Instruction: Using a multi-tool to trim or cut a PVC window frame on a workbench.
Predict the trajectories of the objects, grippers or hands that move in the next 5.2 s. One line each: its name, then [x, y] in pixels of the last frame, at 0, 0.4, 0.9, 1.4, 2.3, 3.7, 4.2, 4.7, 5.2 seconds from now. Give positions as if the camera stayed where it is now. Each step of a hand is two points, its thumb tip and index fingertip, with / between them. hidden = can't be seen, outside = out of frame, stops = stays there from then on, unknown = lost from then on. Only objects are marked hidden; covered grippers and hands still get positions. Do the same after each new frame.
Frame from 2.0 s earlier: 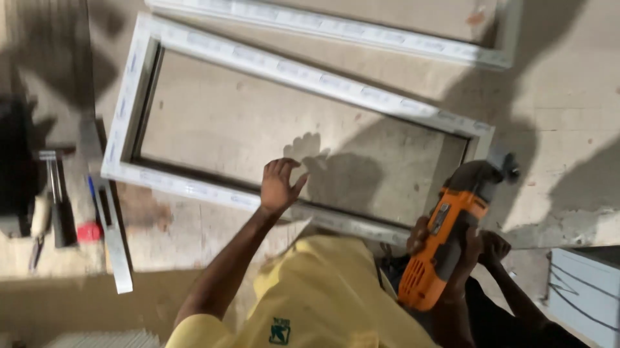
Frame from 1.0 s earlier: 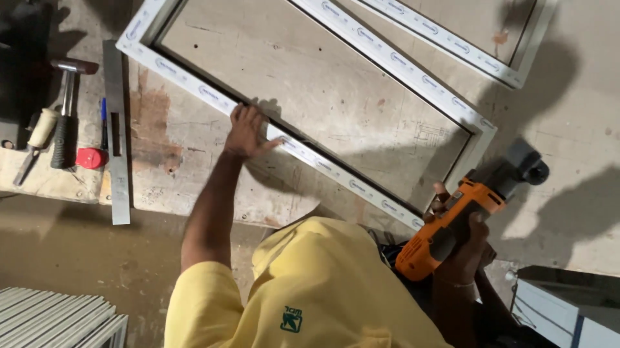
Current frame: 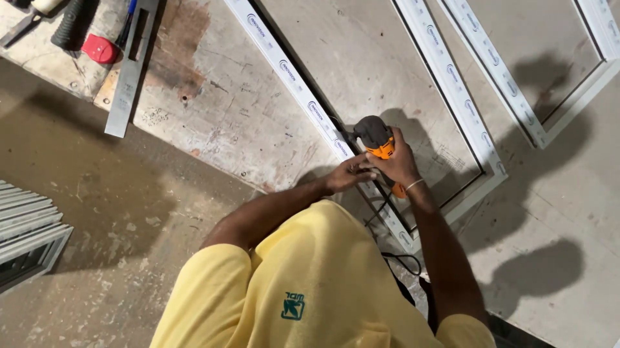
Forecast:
orange and black oscillating multi-tool: [380, 148] [382, 146] [382, 145] [383, 143] [382, 143] [381, 140] [381, 138] stops
left hand: [373, 175]/[382, 159] [373, 164]/[378, 153] [372, 160]/[379, 151] [371, 159]/[379, 148] [375, 160]/[382, 150] [375, 159]/[385, 162] [375, 157]/[385, 162] stops
right hand: [367, 155]/[384, 129] [368, 152]/[385, 123] [369, 151]/[386, 123] [369, 149]/[386, 121] [369, 151]/[391, 120] [368, 147]/[390, 116] stops

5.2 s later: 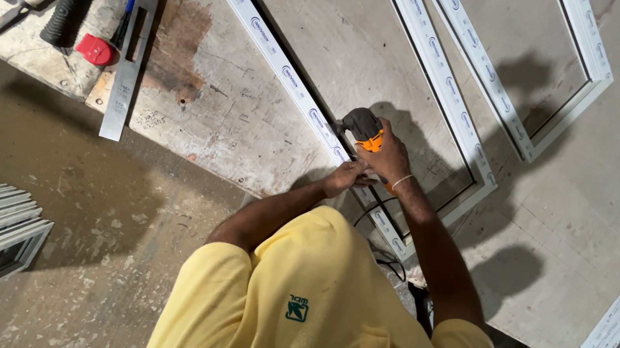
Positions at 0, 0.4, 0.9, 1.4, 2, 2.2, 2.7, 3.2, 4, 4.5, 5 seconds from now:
orange and black oscillating multi-tool: [369, 141] [369, 139] [366, 136] [366, 133] stops
right hand: [357, 149]/[380, 119] [356, 147]/[380, 117] [353, 145]/[377, 115] [353, 141]/[378, 111] [352, 140]/[379, 108] [351, 141]/[377, 110] [349, 141]/[373, 110] [349, 140]/[374, 110] [351, 139]/[374, 112] [350, 139]/[371, 109] [350, 141]/[371, 115]

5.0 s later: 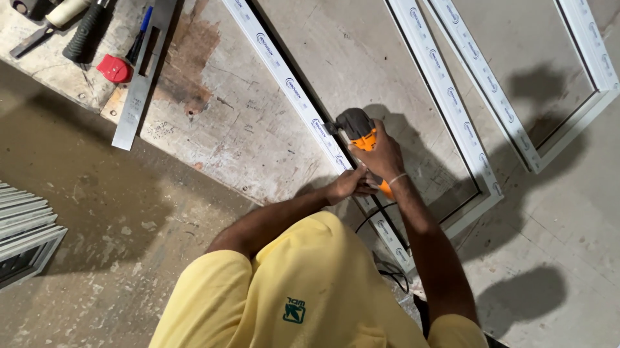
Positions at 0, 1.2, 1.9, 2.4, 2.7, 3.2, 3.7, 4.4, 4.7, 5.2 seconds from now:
orange and black oscillating multi-tool: [363, 140] [365, 146] [374, 158] [373, 164] [374, 164] [373, 161] stops
left hand: [361, 163]/[373, 180] [364, 167]/[374, 177] [373, 179]/[377, 177] [375, 187]/[379, 173] [375, 187]/[378, 173] [375, 184]/[378, 172] [376, 184]/[378, 171] [377, 185]/[380, 171] [377, 183]/[379, 170] [382, 191]/[384, 176]
right hand: [350, 149]/[370, 123] [354, 154]/[372, 128] [361, 165]/[379, 137] [359, 171]/[378, 142] [360, 169]/[380, 142] [360, 167]/[379, 139] stops

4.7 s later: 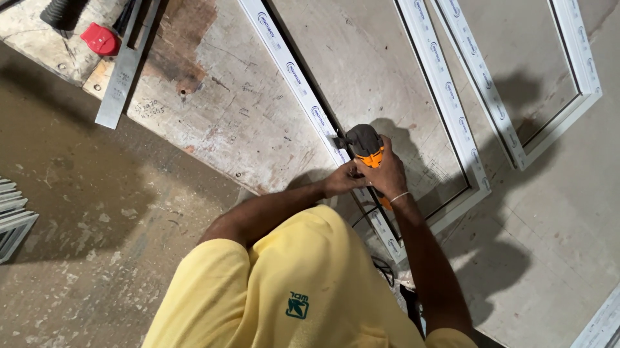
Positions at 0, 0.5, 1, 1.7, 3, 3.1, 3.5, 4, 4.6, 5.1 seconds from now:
orange and black oscillating multi-tool: [369, 156] [368, 154] [368, 152] [366, 150] [363, 145] [363, 144] [361, 142] [360, 142] stops
left hand: [369, 180]/[371, 167] [375, 188]/[377, 174] [376, 187]/[379, 175] [376, 188]/[381, 179] stops
right hand: [356, 162]/[379, 136] [355, 162]/[379, 133] [355, 159]/[377, 132] [352, 157]/[375, 130] [349, 152]/[373, 125] [348, 152]/[373, 124] [346, 151]/[369, 124] [345, 149]/[368, 123] stops

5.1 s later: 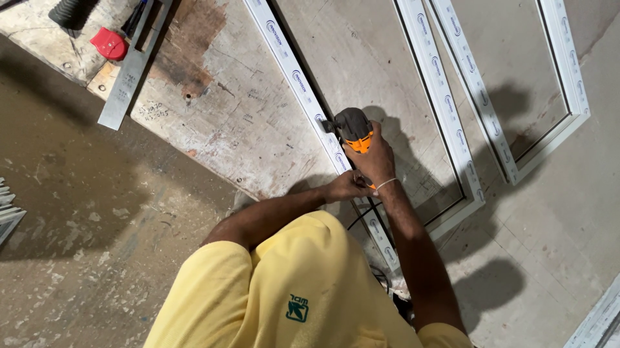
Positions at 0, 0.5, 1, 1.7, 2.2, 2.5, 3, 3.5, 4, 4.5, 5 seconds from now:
orange and black oscillating multi-tool: [358, 141] [358, 141] [358, 141] [358, 140] [358, 142] [358, 139] [360, 147] [364, 157] [365, 159] stops
right hand: [344, 149]/[369, 123] [344, 147]/[368, 122] [343, 147]/[367, 122] [344, 148]/[369, 122] [345, 149]/[369, 124] [344, 146]/[369, 122] [347, 155]/[370, 130] [352, 166]/[375, 140] [354, 168]/[376, 143] stops

